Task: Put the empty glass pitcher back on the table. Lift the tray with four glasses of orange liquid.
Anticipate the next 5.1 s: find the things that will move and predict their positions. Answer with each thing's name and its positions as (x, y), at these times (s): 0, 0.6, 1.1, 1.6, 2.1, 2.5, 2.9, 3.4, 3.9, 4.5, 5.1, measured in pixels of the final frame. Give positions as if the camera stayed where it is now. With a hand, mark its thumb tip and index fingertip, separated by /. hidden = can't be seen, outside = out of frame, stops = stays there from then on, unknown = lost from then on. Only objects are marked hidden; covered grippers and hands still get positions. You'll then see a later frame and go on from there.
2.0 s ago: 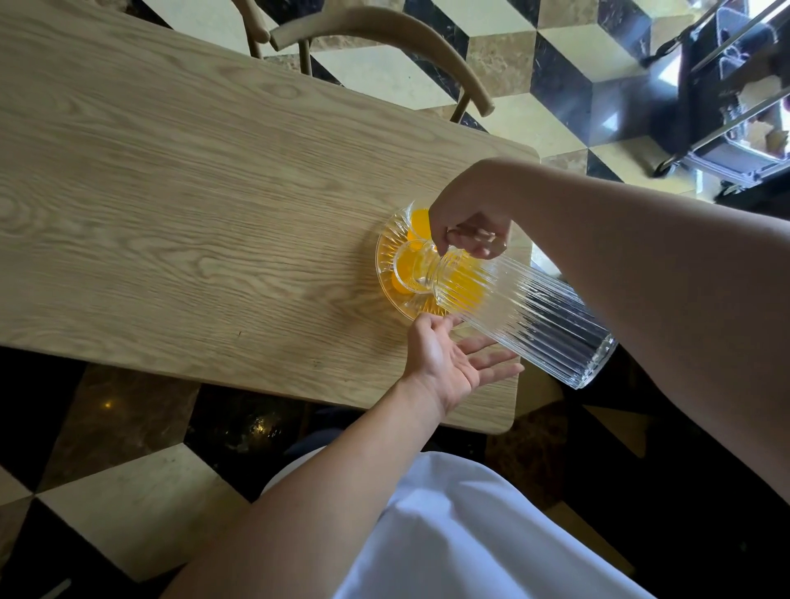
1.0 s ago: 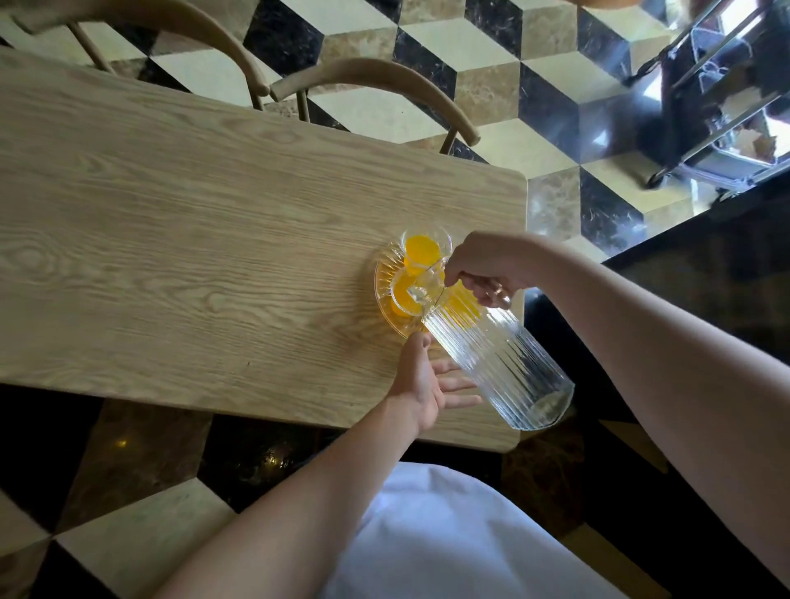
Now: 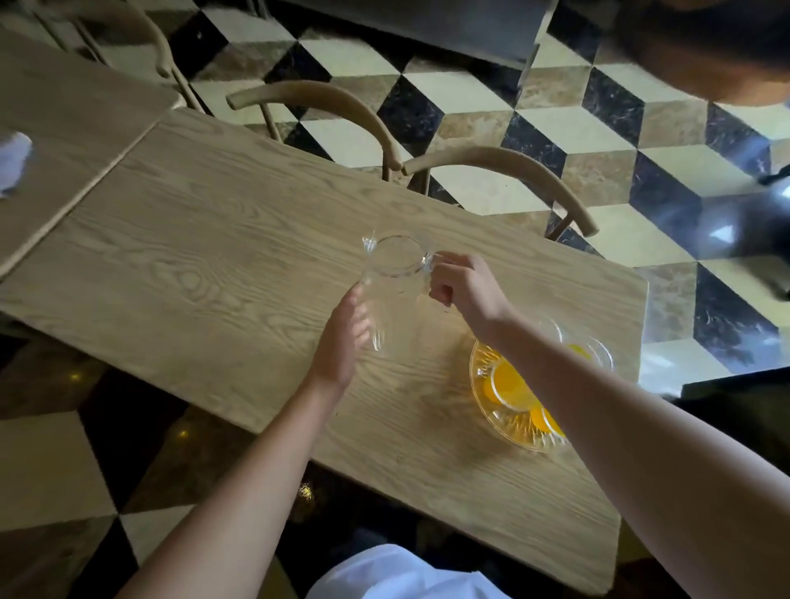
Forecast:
clear ribbed glass pitcher: (397, 294) (362, 280) stops
left hand: (363, 295)/(370, 280) (326, 273)/(338, 264) (324, 283)/(334, 267) (322, 282)/(333, 268) (320, 298)/(327, 274) (480, 359)/(492, 346) (486, 351)/(489, 353) (465, 359)/(464, 324) (462, 361)/(472, 332) (468, 367)/(477, 339) (464, 381)/(470, 349)
right hand: (438, 288)/(451, 286) (394, 277)/(403, 279) (394, 282)/(400, 286) (391, 284)/(395, 289) (411, 291)/(417, 274) (560, 387)/(564, 379) (644, 423)/(636, 418) (618, 405)/(624, 391) (597, 407)/(599, 390) (592, 405)/(598, 393) (599, 416)/(604, 396)

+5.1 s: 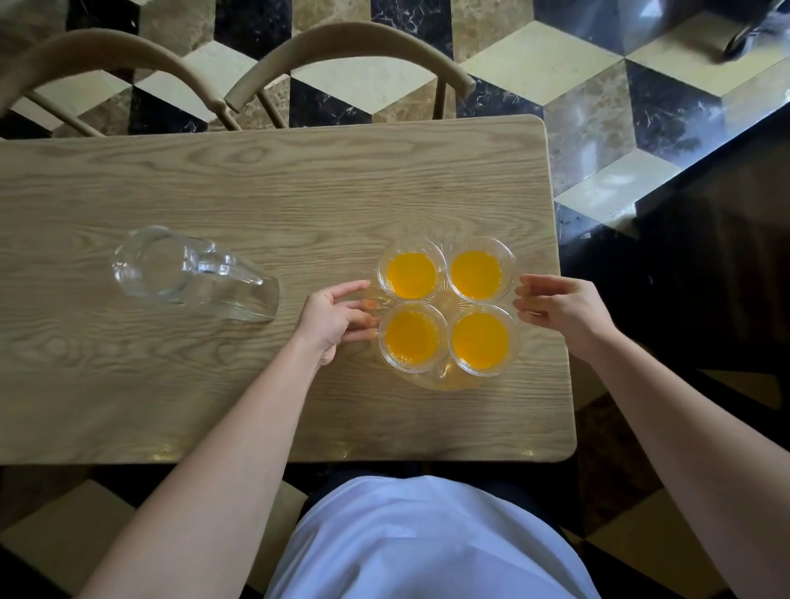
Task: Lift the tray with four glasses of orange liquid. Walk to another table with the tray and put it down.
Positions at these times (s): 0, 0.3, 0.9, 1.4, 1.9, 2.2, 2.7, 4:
round glass tray with four glasses: (447, 312) (440, 333) (398, 413) (287, 524) outside outside outside outside
left hand: (371, 329)/(370, 290) (361, 354)/(359, 313) (318, 461)/(308, 417) outside/(186, 579) outside outside outside outside
right hand: (517, 304)/(519, 280) (518, 319)/(516, 297) (474, 367)/(464, 350) (350, 428)/(335, 420) (128, 542)/(113, 525) outside outside outside

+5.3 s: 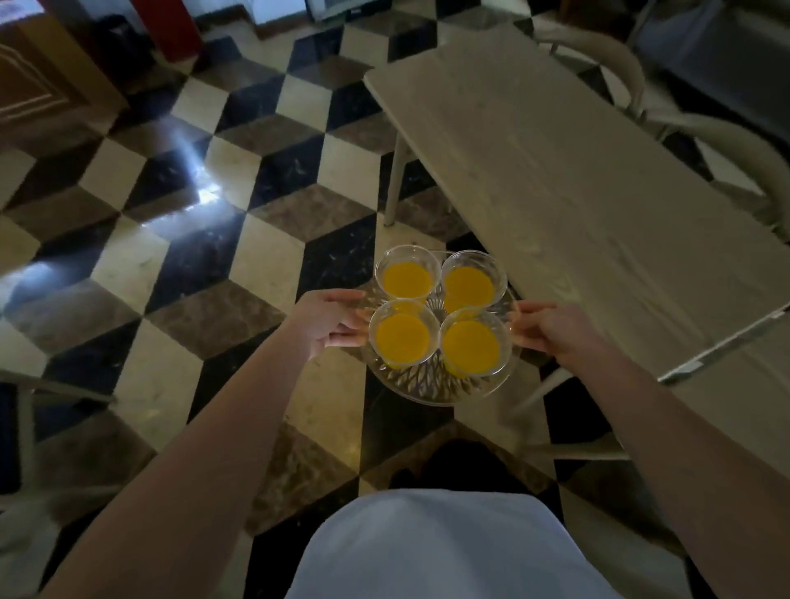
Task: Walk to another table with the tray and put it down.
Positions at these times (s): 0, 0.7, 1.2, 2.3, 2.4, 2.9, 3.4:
round glass tray with four glasses: (438, 327) (455, 143) (500, 99) (539, 129) (538, 132) (537, 137) (534, 142)
left hand: (359, 329)/(366, 299) (400, 129)/(409, 115) (456, 75)/(470, 70) (506, 102)/(522, 103) (505, 104)/(521, 105) (505, 113)/(520, 112) (502, 116)/(518, 118)
right hand: (513, 326)/(511, 310) (508, 156)/(512, 150) (538, 124)/(545, 121) (565, 155)/(572, 158) (563, 157)/(570, 160) (561, 164)/(568, 163) (557, 167)/(565, 168)

